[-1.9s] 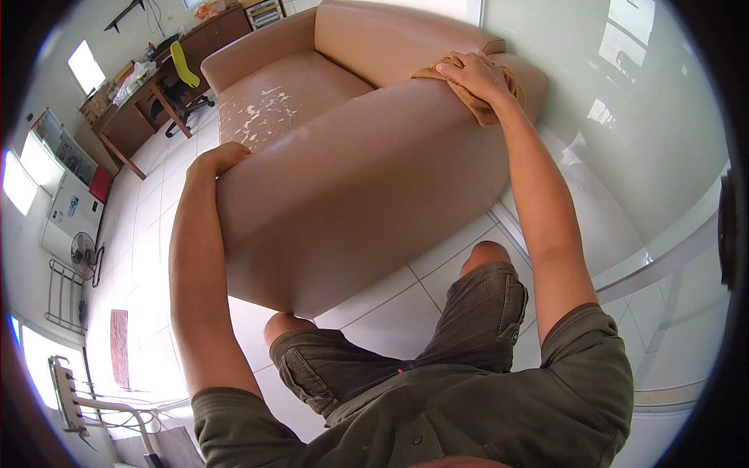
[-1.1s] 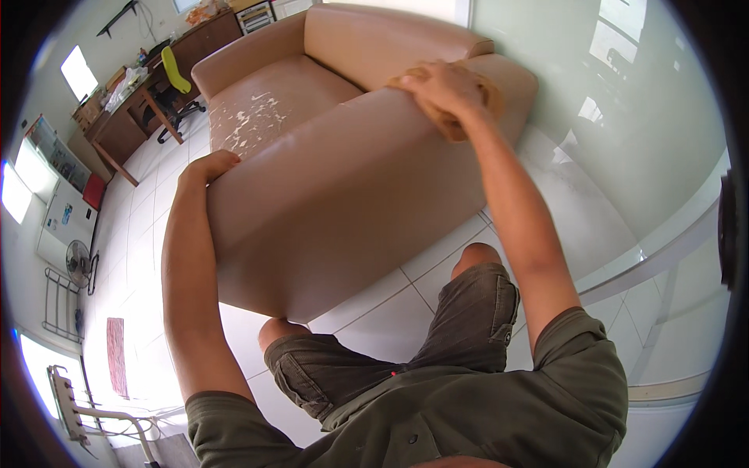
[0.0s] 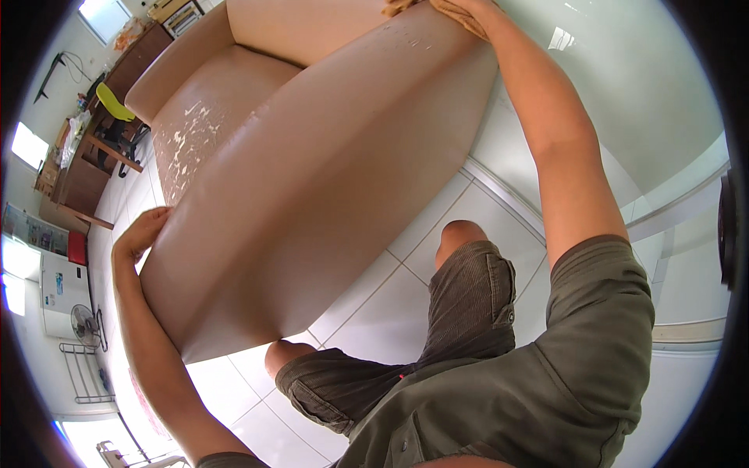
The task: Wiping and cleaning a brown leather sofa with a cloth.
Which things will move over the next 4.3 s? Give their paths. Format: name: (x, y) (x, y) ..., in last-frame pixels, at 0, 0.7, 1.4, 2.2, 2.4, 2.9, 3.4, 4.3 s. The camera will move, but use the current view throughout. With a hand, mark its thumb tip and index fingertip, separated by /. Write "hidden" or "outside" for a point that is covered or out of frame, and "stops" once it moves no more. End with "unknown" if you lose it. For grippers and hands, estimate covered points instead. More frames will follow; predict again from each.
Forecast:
orange-brown cleaning cloth: (451, 12) (449, 23) (418, 45) (499, 87) (498, 83) (455, 102) (439, 124) (461, 133)
left hand: (172, 210)/(179, 215) (193, 191)/(194, 188) (178, 194)/(187, 196) (172, 203)/(183, 201) (174, 206)/(182, 201) (177, 206)/(186, 199) (168, 195)/(181, 198) (168, 195)/(178, 195)
right hand: outside (424, 15)/(449, 9) (427, 63)/(438, 32) (473, 68)/(484, 46) (481, 44)/(492, 26) (406, 133)/(421, 109) (421, 110)/(432, 86) (421, 130)/(451, 114)

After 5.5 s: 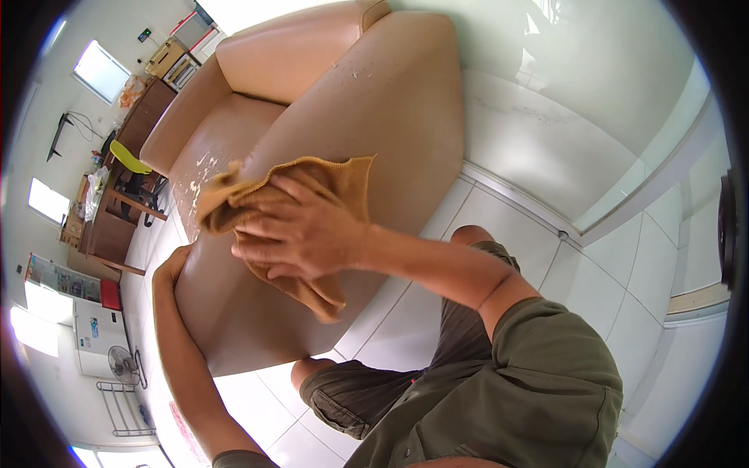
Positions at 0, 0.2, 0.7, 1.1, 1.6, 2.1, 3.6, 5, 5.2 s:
orange-brown cleaning cloth: (298, 216) (347, 149) (434, 109) (457, 159) (404, 234) (339, 311) (273, 234) (360, 147) (320, 220)
left hand: (193, 245)/(201, 250) (195, 243)/(204, 251) (191, 195)/(201, 183) (212, 215)/(213, 185) (207, 212)/(208, 186) (212, 202)/(215, 182) (185, 181)/(183, 181) (373, 134)/(314, 101) (314, 202)/(251, 175)
right hand: (275, 266)/(246, 236) (329, 102)/(333, 84) (431, 49)/(434, 38) (440, 125)/(439, 119) (430, 183)/(419, 175) (341, 276)/(352, 262) (228, 190)/(210, 162) (329, 65)/(334, 62) (330, 62)/(342, 62)

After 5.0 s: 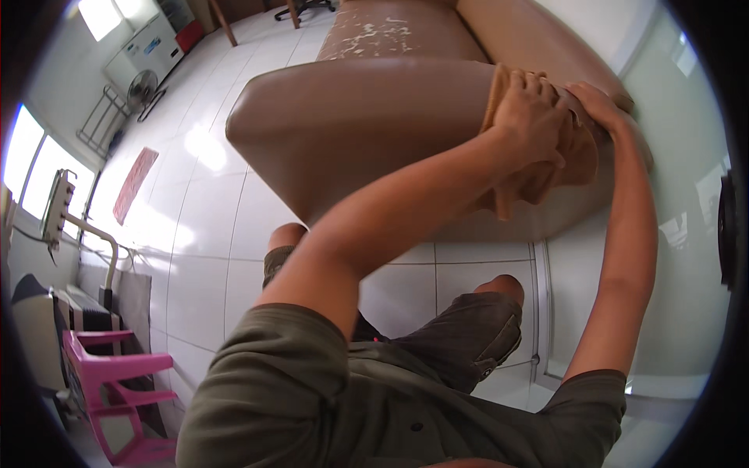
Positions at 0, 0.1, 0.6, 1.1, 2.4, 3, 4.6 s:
orange-brown cleaning cloth: (544, 152) (480, 156) (348, 126) (383, 187) (486, 238) (314, 203) (388, 242)
left hand: (560, 157)/(554, 94) (492, 141)/(475, 74) (336, 110)/(279, 95) (394, 176)/(353, 152) (443, 225)/(459, 217) (329, 187)/(325, 183) (438, 245)/(432, 227)

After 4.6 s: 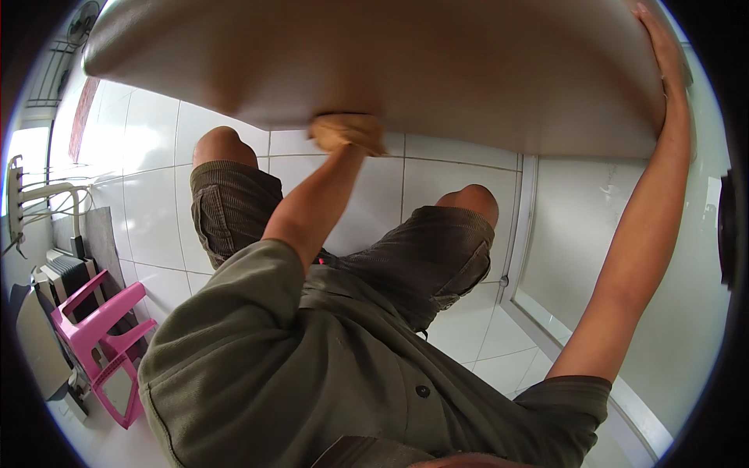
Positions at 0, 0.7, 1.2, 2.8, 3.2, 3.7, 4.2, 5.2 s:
orange-brown cleaning cloth: (348, 132) (239, 113) (385, 63) hidden hidden hidden outside outside
left hand: (412, 141)/(407, 118) (309, 78)/(292, 52) (437, 75)/(395, 25) unknown
right hand: (642, 14)/(632, 7) (645, 11)/(638, 20) (640, 11)/(634, 21) (641, 17)/(639, 32) (641, 20)/(637, 31) (641, 19)/(637, 27) (643, 18)/(638, 28) (333, 16)/outside

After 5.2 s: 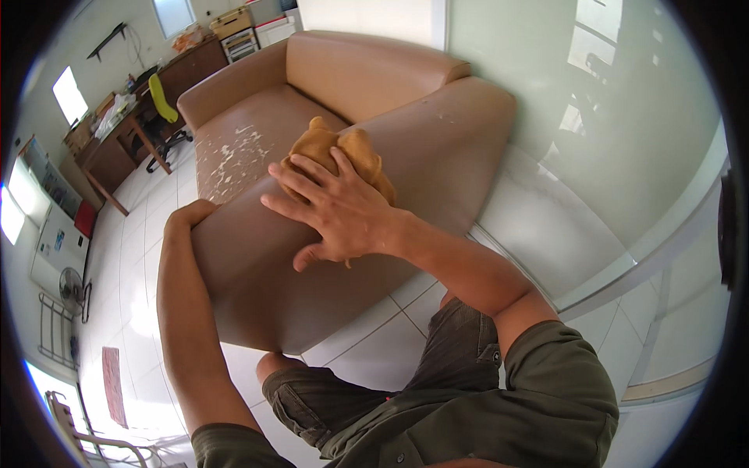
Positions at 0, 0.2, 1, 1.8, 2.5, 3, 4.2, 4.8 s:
orange-brown cleaning cloth: (342, 164) (384, 161) (359, 169) (446, 164) (451, 237) (385, 289) (428, 188) (422, 192)
left hand: (225, 213)/(221, 218) (216, 212)/(210, 221) (189, 183)/(184, 195) (359, 86)/(348, 84) (356, 75)/(350, 74) (365, 87)/(360, 84) (380, 97)/(376, 94) (374, 95)/(372, 89)
right hand: (298, 256)/(277, 189) (355, 146)/(358, 119) (333, 221)/(336, 177) (422, 169)/(449, 146) (461, 215)/(461, 209) (401, 271)/(412, 272) (410, 211)/(415, 186) (407, 210)/(414, 188)

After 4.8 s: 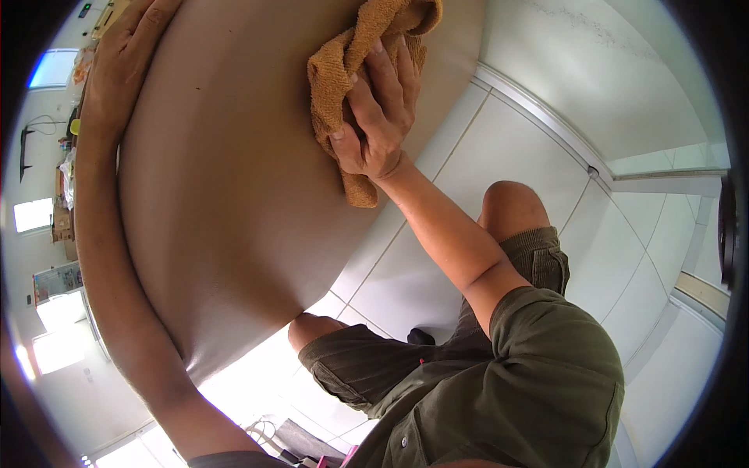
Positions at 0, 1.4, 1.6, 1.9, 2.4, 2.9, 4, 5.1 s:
orange-brown cleaning cloth: (351, 76) (425, 125) (407, 154) (400, 129) (457, 87) (421, 106) hidden (292, 301)
left hand: outside (143, 28)/outside (139, 37)/outside (147, 33)/outside (108, 57)/(133, 25) (130, 56)/(149, 12) (170, 56)/(182, 21) (225, 97)/(230, 85)
right hand: (334, 122)/(332, 74) (442, 97)/(456, 87) (426, 129)/(430, 125) (411, 100)/(429, 86) (461, 59)/(469, 53) (440, 74)/(454, 69) (340, 191)/(338, 173) (308, 267)/(297, 268)

